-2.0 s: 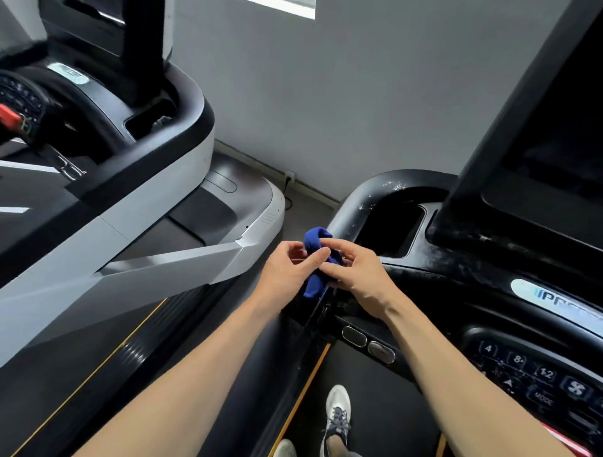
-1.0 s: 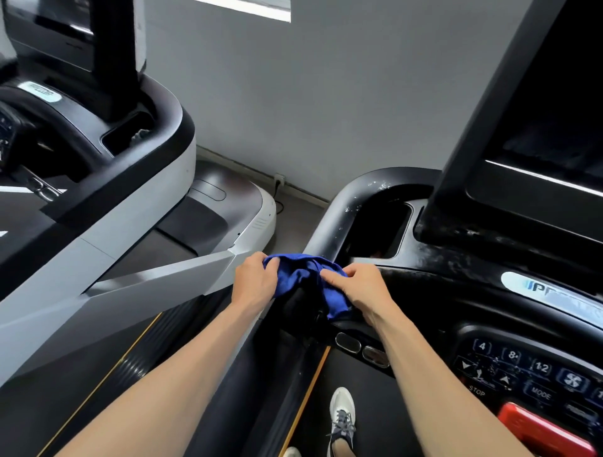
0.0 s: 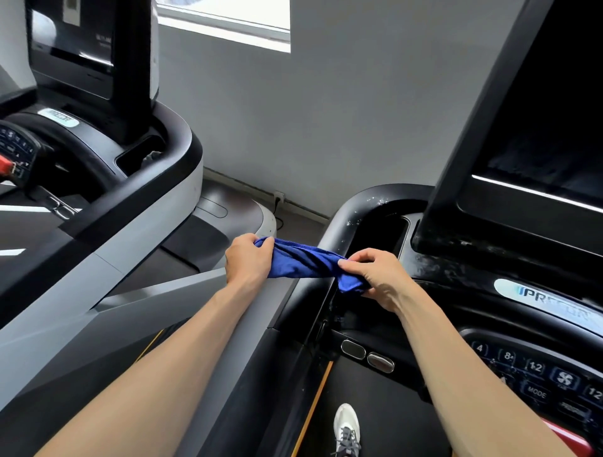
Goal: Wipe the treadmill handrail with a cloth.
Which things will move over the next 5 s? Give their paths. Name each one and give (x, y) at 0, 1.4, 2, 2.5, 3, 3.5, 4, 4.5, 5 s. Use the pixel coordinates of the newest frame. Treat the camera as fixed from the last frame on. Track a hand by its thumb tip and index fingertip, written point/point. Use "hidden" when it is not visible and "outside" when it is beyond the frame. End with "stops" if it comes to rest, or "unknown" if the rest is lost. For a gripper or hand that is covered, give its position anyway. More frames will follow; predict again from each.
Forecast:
blue cloth: (309, 261) (313, 279) (343, 219) (367, 191) (390, 186) (396, 199) (377, 213) (376, 216) (366, 209)
left hand: (267, 238)/(263, 255) (294, 271)/(304, 256) (300, 254)/(314, 235) (331, 230)/(338, 215) (332, 237)/(341, 217) (327, 240)/(338, 215) (327, 240)/(338, 221) (326, 239)/(338, 221) (333, 233)/(340, 220)
right hand: (336, 266)/(347, 265) (315, 284)/(315, 266) (345, 228)/(345, 218) (366, 196)/(370, 195) (390, 193)/(397, 188) (395, 207)/(405, 199) (378, 223)/(381, 221) (375, 229)/(372, 225) (366, 219)/(373, 209)

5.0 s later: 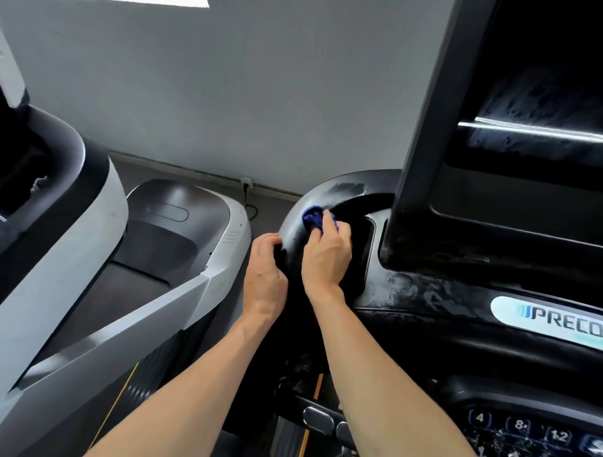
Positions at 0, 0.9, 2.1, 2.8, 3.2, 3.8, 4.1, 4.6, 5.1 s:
blue cloth: (316, 219) (292, 215) (281, 265) (297, 241) (335, 220) (298, 314) (339, 257) (355, 298) (479, 378)
left hand: (272, 264)/(281, 242) (272, 258)/(279, 238) (254, 321)/(261, 285) (257, 319)/(265, 288) (255, 319)/(264, 289) (275, 320)/(276, 295) (295, 326)/(285, 293) (294, 321)/(283, 296) (425, 360)/(405, 323)
right hand: (317, 233)/(325, 215) (301, 224)/(300, 209) (303, 277)/(288, 263) (308, 255)/(302, 239) (343, 233)/(345, 223) (309, 341)/(302, 328) (368, 264)/(366, 262) (389, 330)/(379, 320) (520, 393)/(487, 358)

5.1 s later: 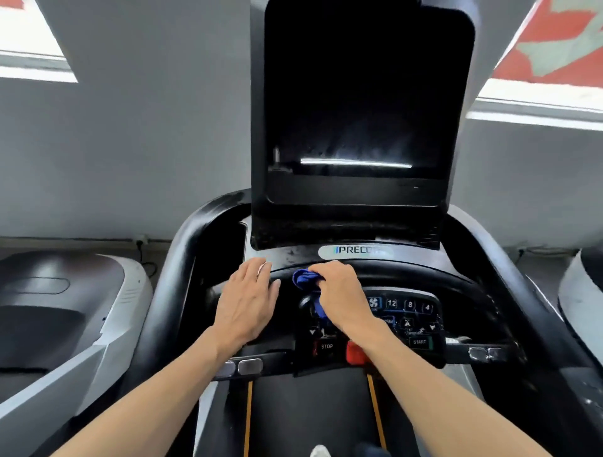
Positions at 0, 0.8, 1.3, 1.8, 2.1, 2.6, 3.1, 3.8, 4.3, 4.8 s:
blue cloth: (307, 282) (474, 276) (449, 258) (474, 278) (476, 276) (490, 292) (482, 305) (496, 303) (501, 315) (491, 288)
left hand: (276, 280)/(265, 268) (434, 260)/(417, 251) (443, 278)/(429, 256) (452, 303)/(462, 277) (456, 304)/(469, 281) (461, 304)/(471, 281) (464, 303)/(469, 281) (465, 280)/(471, 279) stops
right hand: (326, 281)/(309, 270) (477, 270)/(481, 260) (448, 274)/(444, 257) (472, 309)/(477, 285) (474, 304)/(484, 282) (489, 313)/(503, 293) (462, 306)/(484, 311) (500, 314)/(496, 309) (479, 318)/(502, 304) (482, 299)/(500, 286)

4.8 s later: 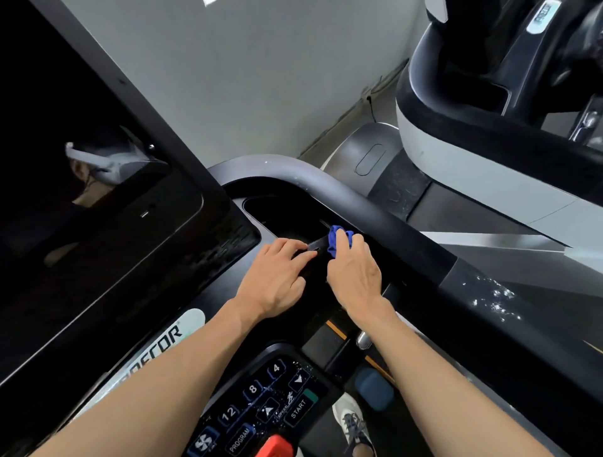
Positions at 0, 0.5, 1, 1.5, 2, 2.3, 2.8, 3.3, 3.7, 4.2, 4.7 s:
blue cloth: (337, 239) (331, 227) (339, 234) (367, 284) (360, 257) (353, 273) (312, 322) (304, 324) (310, 309) (333, 258) (310, 177)
left hand: (299, 274)/(311, 251) (297, 272)/(310, 251) (298, 273)/(310, 251) (299, 276)/(309, 252) (299, 276)/(309, 254) (299, 274)/(309, 254) (286, 313)/(301, 265) (287, 312)/(301, 263) (286, 308)/(301, 263) (292, 296)/(295, 264) (289, 237)/(266, 218)
right hand: (336, 261)/(344, 229) (331, 248)/(321, 217) (337, 257)/(329, 219) (340, 289)/(384, 280) (341, 267)/(354, 244) (341, 295)/(362, 268) (321, 329)/(318, 305) (324, 331)/(316, 315) (332, 320)/(324, 301) (329, 289)/(323, 255) (333, 207)/(321, 192)

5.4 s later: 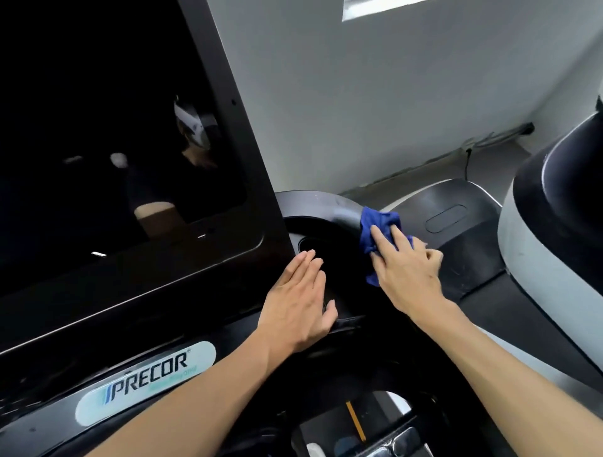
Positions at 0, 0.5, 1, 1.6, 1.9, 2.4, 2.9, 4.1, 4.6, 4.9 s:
blue cloth: (380, 234) (313, 200) (289, 197) (300, 204) (347, 220) (291, 207) (297, 208) (295, 225) (318, 223) (323, 223)
left hand: (334, 299)/(318, 271) (333, 299)/(315, 269) (332, 300)/(315, 273) (331, 300)/(314, 275) (331, 301)/(314, 279) (333, 301)/(316, 279) (331, 303)/(314, 283) (332, 303)/(314, 285) stops
right hand: (376, 258)/(378, 236) (312, 221)/(311, 194) (284, 223)/(271, 194) (302, 224)/(295, 196) (359, 233)/(354, 228) (301, 238)/(281, 227) (301, 226)/(298, 198) (302, 243)/(290, 233) (323, 241)/(305, 229) (330, 242)/(316, 231)

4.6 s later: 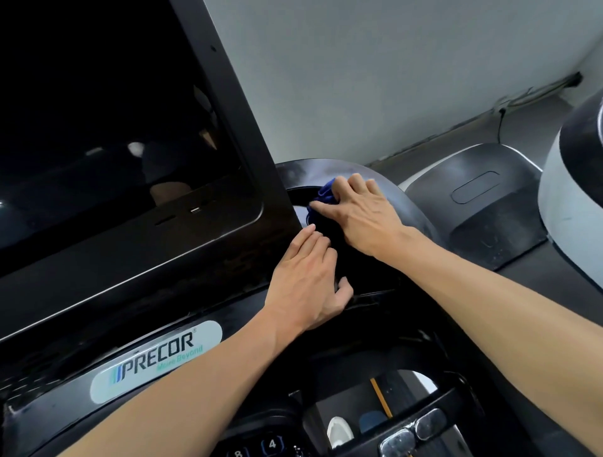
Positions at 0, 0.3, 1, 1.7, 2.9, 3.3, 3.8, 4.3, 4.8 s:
blue cloth: (327, 192) (333, 192) (340, 189) (379, 209) (402, 283) (416, 304) (440, 383) (498, 387) (535, 418)
left hand: (345, 277)/(325, 264) (344, 277)/(324, 263) (344, 277)/(325, 261) (344, 279)/(323, 265) (366, 353)/(371, 298) (368, 353)/(369, 299) (369, 357)/(367, 303) (424, 363)/(493, 322) (449, 405)/(515, 357)
right hand: (333, 212)/(314, 201) (342, 214)/(326, 202) (347, 193)/(334, 168) (376, 230)/(397, 192) (411, 309)/(400, 267) (435, 339)/(424, 295) (447, 403)/(443, 377) (488, 390)/(558, 369) (505, 431)/(574, 414)

